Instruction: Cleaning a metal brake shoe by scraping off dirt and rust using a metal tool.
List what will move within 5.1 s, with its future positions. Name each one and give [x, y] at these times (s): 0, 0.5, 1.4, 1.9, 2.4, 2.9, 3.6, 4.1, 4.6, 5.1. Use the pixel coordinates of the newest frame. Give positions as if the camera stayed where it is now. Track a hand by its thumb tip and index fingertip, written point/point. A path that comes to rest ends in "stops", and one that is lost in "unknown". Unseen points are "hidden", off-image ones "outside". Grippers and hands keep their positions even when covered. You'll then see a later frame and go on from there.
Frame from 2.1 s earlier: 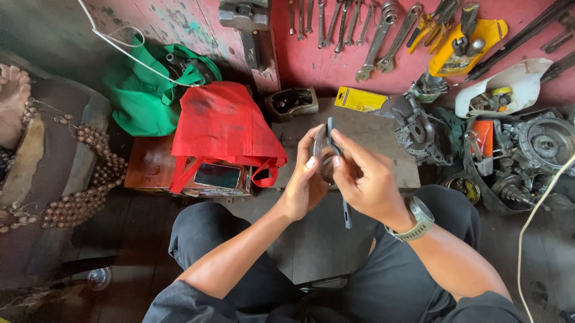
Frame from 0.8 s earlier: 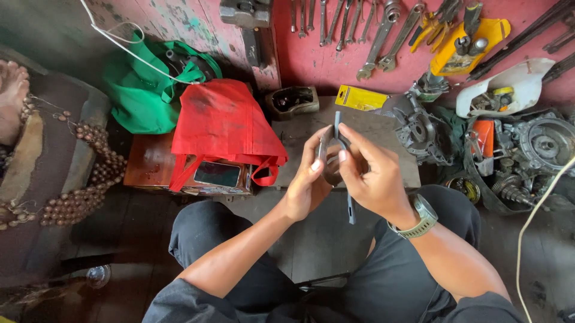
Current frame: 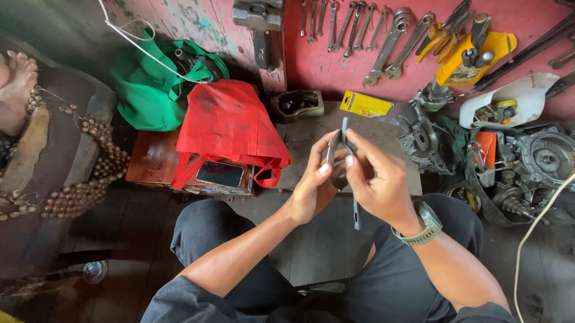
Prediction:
left hand: [325, 165]/[336, 133] [324, 166]/[334, 131] [328, 170]/[338, 133] [331, 170]/[339, 131] [330, 167]/[338, 127] [330, 169]/[339, 128] [335, 176]/[342, 134] [334, 175]/[341, 132] [333, 172]/[341, 129] [328, 166]/[344, 132]
right hand: [354, 159]/[348, 132] [349, 161]/[343, 135] [356, 155]/[351, 129] [357, 154]/[351, 128] [354, 156]/[348, 128] [353, 157]/[347, 131] [362, 151]/[356, 124] [357, 155]/[351, 129] [354, 157]/[349, 132] [359, 155]/[353, 127]

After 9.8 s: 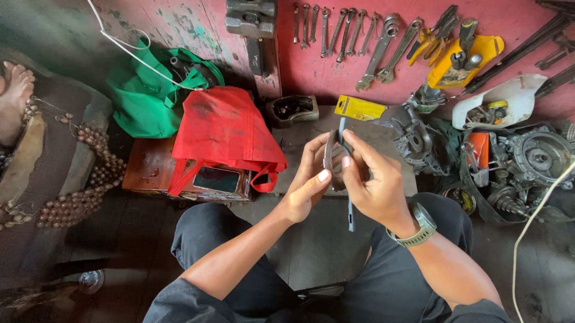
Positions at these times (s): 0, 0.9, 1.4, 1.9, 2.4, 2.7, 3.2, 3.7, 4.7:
right hand: [351, 159]/[346, 132] [350, 158]/[345, 132] [354, 154]/[349, 128] [351, 156]/[347, 128] [351, 156]/[346, 130] [353, 155]/[348, 127] [357, 149]/[351, 124] [352, 156]/[346, 130] [354, 156]/[350, 127]

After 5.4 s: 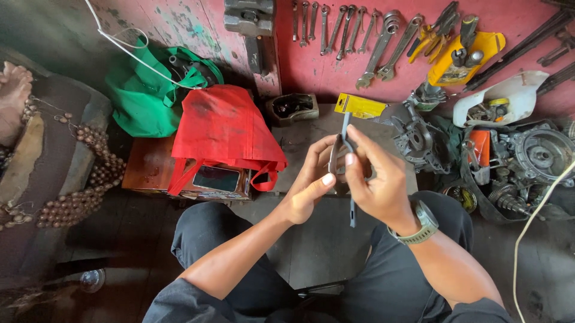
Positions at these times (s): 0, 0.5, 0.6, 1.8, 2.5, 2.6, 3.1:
left hand: [333, 180]/[341, 137] [329, 175]/[337, 133] [331, 178]/[340, 137] [329, 177]/[340, 135] [327, 172]/[337, 131] [331, 178]/[341, 136] [319, 164]/[335, 132]

